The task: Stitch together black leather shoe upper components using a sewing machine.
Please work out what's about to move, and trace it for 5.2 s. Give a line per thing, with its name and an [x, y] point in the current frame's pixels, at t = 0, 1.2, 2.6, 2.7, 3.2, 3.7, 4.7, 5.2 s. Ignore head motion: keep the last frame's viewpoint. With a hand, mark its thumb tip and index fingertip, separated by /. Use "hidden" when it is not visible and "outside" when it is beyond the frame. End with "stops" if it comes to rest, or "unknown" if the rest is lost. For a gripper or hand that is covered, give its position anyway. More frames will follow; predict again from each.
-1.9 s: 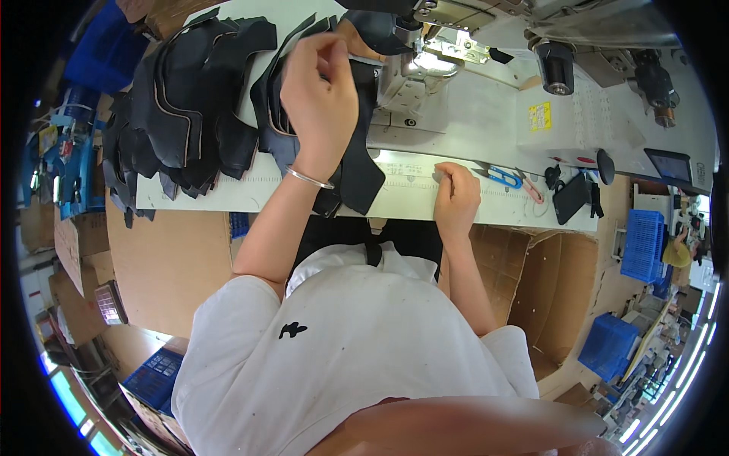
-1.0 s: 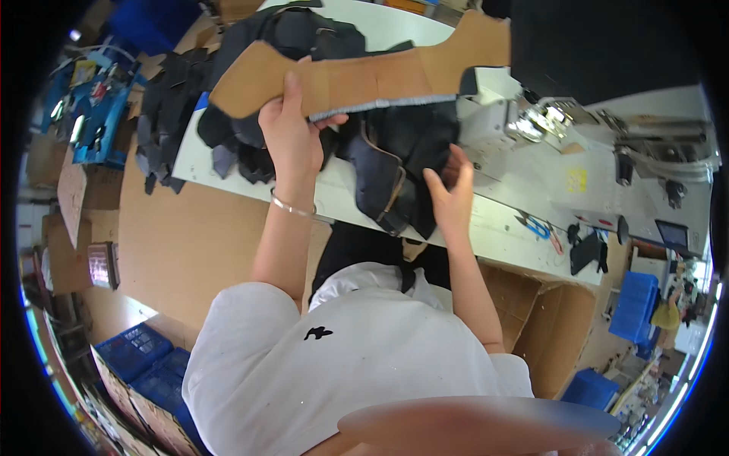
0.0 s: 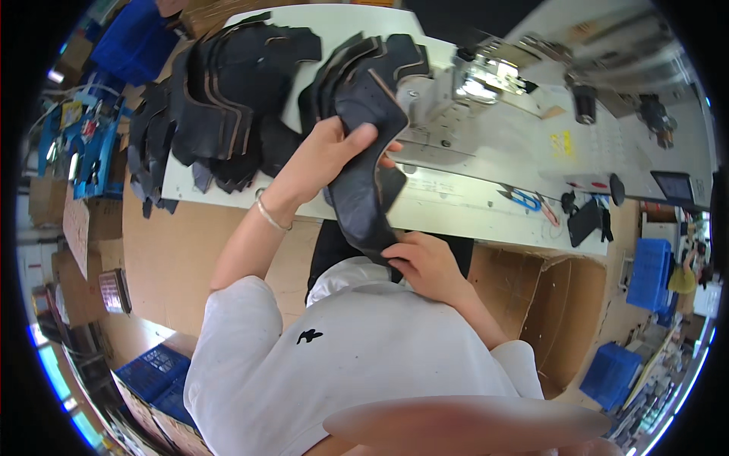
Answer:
black leather shoe upper with tan lining: [362, 182] [403, 155] [397, 145] [395, 145] [394, 135] [397, 135] [438, 158] [467, 177]
left hand: [369, 129]/[376, 127] [448, 98]/[444, 100] [444, 80]/[449, 77] [442, 76]/[448, 75] [448, 63]/[446, 70] [441, 55]/[442, 61] [437, 69]/[439, 74] [439, 90]/[432, 97]
right hand: [396, 261]/[390, 250] [509, 96]/[500, 112] [474, 198]/[479, 211] [474, 198]/[479, 212] [474, 198]/[479, 212] [474, 198]/[478, 211] [429, 177]/[437, 169] [475, 177]/[475, 171]

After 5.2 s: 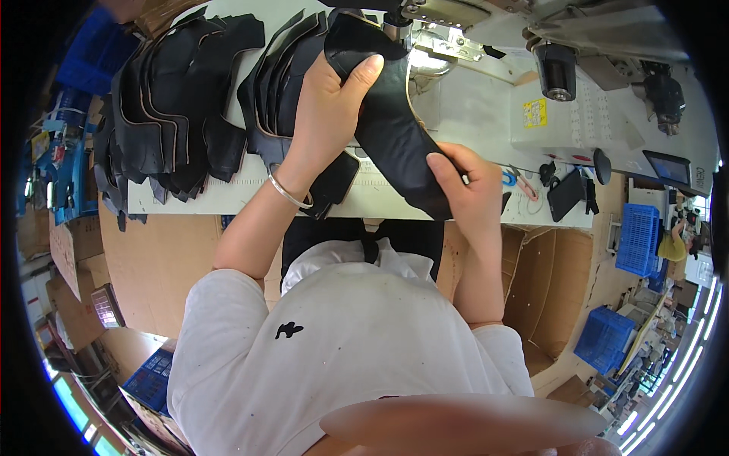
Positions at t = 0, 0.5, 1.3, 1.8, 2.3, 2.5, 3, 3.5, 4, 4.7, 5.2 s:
black leather shoe upper with tan lining: [410, 165] [437, 165] [424, 141] [405, 126] [394, 117] [391, 119] [388, 115] [398, 107] [397, 85] [393, 68] [384, 54]
left hand: [376, 63]/[372, 71] [386, 66]/[374, 77] [385, 34]/[386, 38] [390, 119]/[400, 117] [400, 133]/[388, 109] [389, 120]/[381, 105] [375, 101]/[378, 98] [394, 106]/[388, 96] [387, 81]/[384, 84] [376, 40]/[378, 52] [378, 21]/[376, 36]
right hand: [429, 158]/[430, 150] [456, 144]/[452, 142] [444, 120]/[439, 123] [426, 110]/[423, 109] [414, 97]/[414, 99] [441, 82]/[435, 97] [487, 60]/[474, 55] [424, 164]/[437, 172] [416, 147]/[430, 162] [409, 109]/[420, 127] [402, 81]/[416, 104]

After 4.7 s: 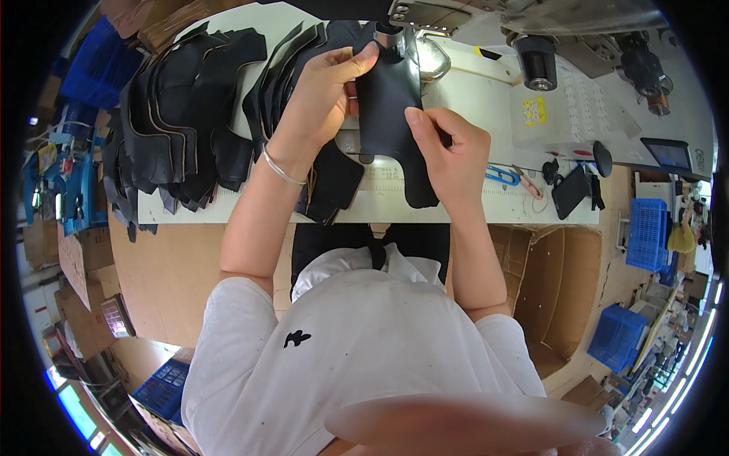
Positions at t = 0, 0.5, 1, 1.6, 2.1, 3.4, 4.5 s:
black leather shoe upper with tan lining: [390, 74] [381, 61] [373, 58] [361, 58] [361, 54] [352, 53] [365, 54]
left hand: [372, 48]/[376, 60] [373, 30]/[372, 44] [366, 9]/[376, 25] [380, 75]/[402, 99] [416, 95]/[419, 111] [392, 69]/[393, 74] [384, 44]/[389, 41]
right hand: [407, 113]/[419, 130] [398, 87]/[414, 108] [393, 78]/[408, 99] [461, 83]/[494, 60] [470, 107]/[476, 79] [442, 183]/[434, 167] unknown

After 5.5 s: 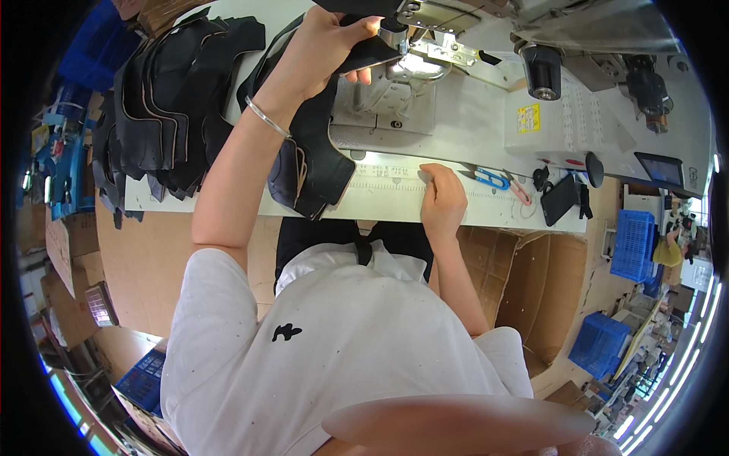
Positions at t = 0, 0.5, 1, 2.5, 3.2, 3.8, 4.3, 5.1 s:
black leather shoe upper with tan lining: [364, 40] [363, 42] [355, 43] [364, 35] [366, 19] [144, 96] [176, 76] [176, 76]
black leather shoe upper with tan lining: [307, 100] [307, 100] [307, 100] [307, 100] [307, 100] [272, 116] [290, 163] [318, 156]
left hand: [373, 24]/[376, 40] [374, 31]/[375, 36] [369, 44]/[364, 52] [370, 17]/[368, 33] [305, 25]/[307, 17] [96, 158]/[95, 142] [235, 132]/[237, 110] [369, 63]/[367, 68]
right hand: [433, 181]/[426, 169] [434, 181]/[427, 169] [434, 182]/[426, 169] [436, 181]/[428, 169] [357, 144]/[349, 128] [252, 115]/[238, 86] [329, 242]/[308, 228] [456, 52]/[445, 64]

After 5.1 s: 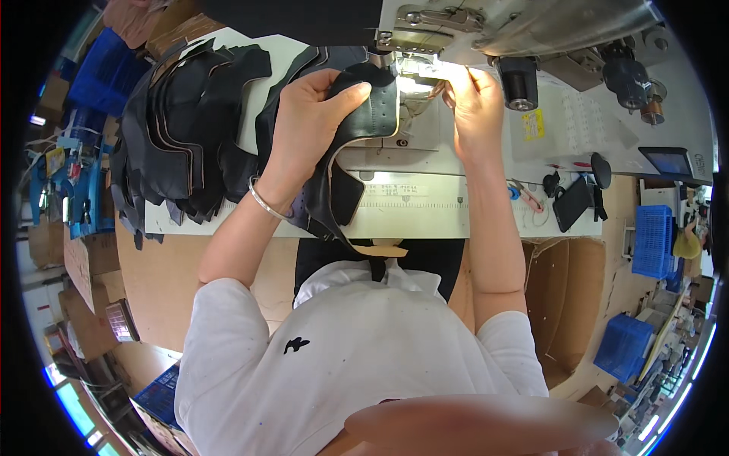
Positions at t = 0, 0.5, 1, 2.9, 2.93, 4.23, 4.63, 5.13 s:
black leather shoe upper with tan lining: [321, 182] [327, 183] [327, 185] [323, 161] [322, 161] [374, 181] [417, 184] [441, 184]
left hand: [366, 88]/[366, 91] [368, 91]/[369, 94] [368, 92]/[370, 95] [368, 54]/[374, 62] [368, 52]/[374, 60] [357, 74]/[362, 79] [371, 100]/[363, 115] [380, 107]/[372, 111]
right hand: [450, 67]/[441, 81] [450, 67]/[439, 76] [453, 104]/[451, 128] [447, 194]/[453, 208] [447, 194]/[453, 208] [387, 195]/[400, 190] [443, 181]/[445, 180] [464, 168]/[461, 174]

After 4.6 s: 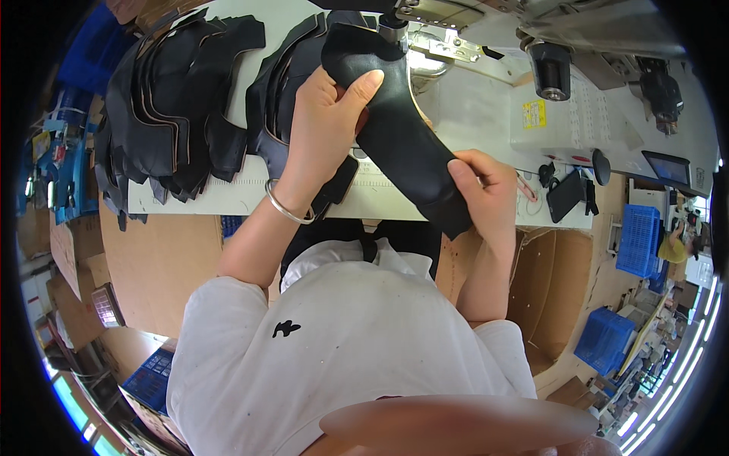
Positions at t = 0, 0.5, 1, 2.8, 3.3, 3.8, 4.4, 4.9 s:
black leather shoe upper with tan lining: [419, 165] [444, 166] [441, 157] hidden [408, 158] [413, 162] [415, 160] [428, 154]
left hand: [376, 74]/[365, 89] [385, 82]/[375, 86] [384, 78]/[374, 73] unknown
right hand: [444, 164]/[445, 162] [467, 152]/[463, 158] [529, 152]/[528, 145] [688, 196]/[688, 186] [689, 200]/[684, 186] [688, 202]/[683, 187] [691, 201]/[685, 194] [481, 154]/[478, 137]

